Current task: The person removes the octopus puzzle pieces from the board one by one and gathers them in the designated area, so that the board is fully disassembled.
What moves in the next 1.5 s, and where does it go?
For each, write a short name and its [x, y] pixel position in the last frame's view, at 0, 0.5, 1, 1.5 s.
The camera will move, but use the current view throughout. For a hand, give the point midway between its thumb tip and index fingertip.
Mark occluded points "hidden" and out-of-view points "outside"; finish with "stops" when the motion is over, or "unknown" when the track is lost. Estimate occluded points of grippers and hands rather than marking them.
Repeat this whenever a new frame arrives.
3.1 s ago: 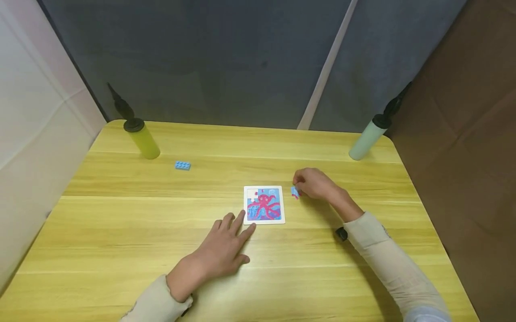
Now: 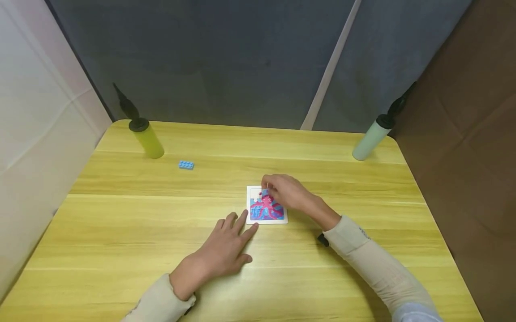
blue and pink edge puzzle piece with octopus head: [265, 193] [265, 191] [273, 186] [287, 184]
right hand: [255, 191] [255, 190] [263, 184] [276, 182]

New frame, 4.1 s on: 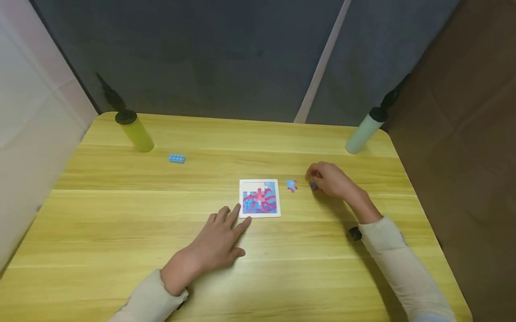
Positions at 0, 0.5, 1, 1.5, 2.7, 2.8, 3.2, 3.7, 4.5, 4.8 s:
right hand: [297, 177] [277, 179] [263, 183] [256, 190] [255, 183] [255, 183] [255, 183] [255, 183] [256, 180] [261, 177]

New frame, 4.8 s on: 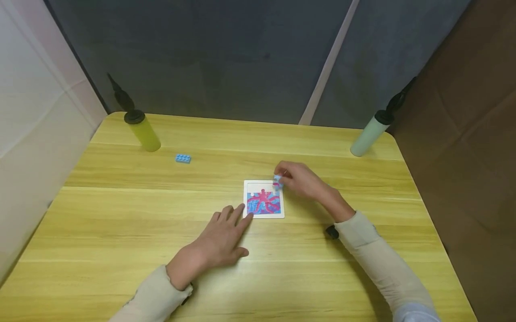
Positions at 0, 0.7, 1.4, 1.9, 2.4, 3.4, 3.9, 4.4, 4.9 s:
blue corner puzzle piece with pink tentacle: [277, 182] [302, 182] [324, 185] [338, 187] [347, 188] stops
right hand: [266, 178] [291, 176] [314, 178] [327, 180] [334, 182] [323, 173] [302, 172] [281, 175] [257, 184]

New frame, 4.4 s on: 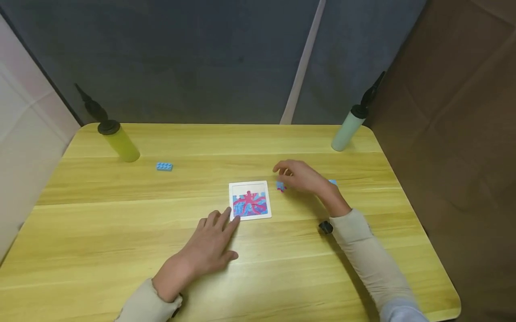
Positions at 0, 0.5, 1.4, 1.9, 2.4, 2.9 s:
right hand: [265, 175] [242, 186] [232, 198] [231, 196] [232, 193] unknown

